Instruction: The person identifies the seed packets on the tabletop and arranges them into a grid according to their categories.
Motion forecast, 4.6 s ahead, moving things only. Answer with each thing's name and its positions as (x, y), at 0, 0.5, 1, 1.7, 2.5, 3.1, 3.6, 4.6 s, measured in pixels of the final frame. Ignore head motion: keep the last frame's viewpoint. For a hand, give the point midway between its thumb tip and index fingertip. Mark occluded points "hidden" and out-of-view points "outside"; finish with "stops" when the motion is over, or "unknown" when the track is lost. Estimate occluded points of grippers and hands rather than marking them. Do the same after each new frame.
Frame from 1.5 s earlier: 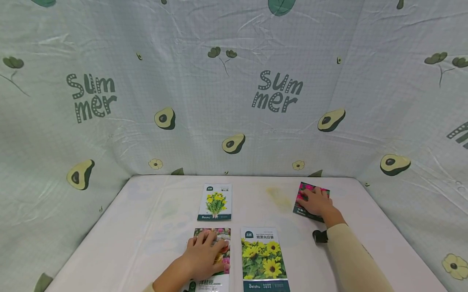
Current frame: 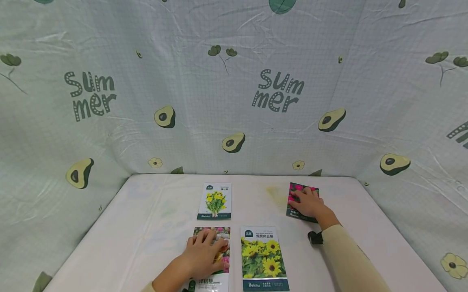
dark seed packet with magenta flowers: (303, 202) (300, 202) (297, 202) (292, 203) (287, 202) (282, 202) (279, 202) (270, 201)
right hand: (288, 198) (285, 198) (281, 199) (277, 199) (271, 199) (268, 199) (263, 199) (255, 199)

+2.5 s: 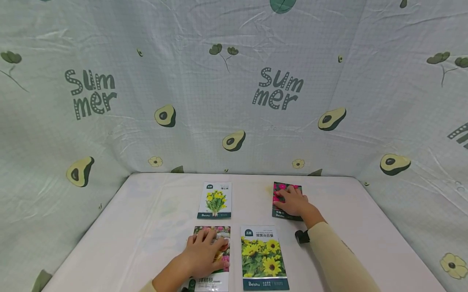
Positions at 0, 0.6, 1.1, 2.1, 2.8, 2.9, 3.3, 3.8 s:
dark seed packet with magenta flowers: (287, 201) (282, 201) (279, 201) (270, 200) (266, 200) (265, 200) (261, 201) (258, 201)
right hand: (272, 198) (268, 198) (264, 198) (255, 198) (251, 198) (250, 198) (247, 198) (242, 199)

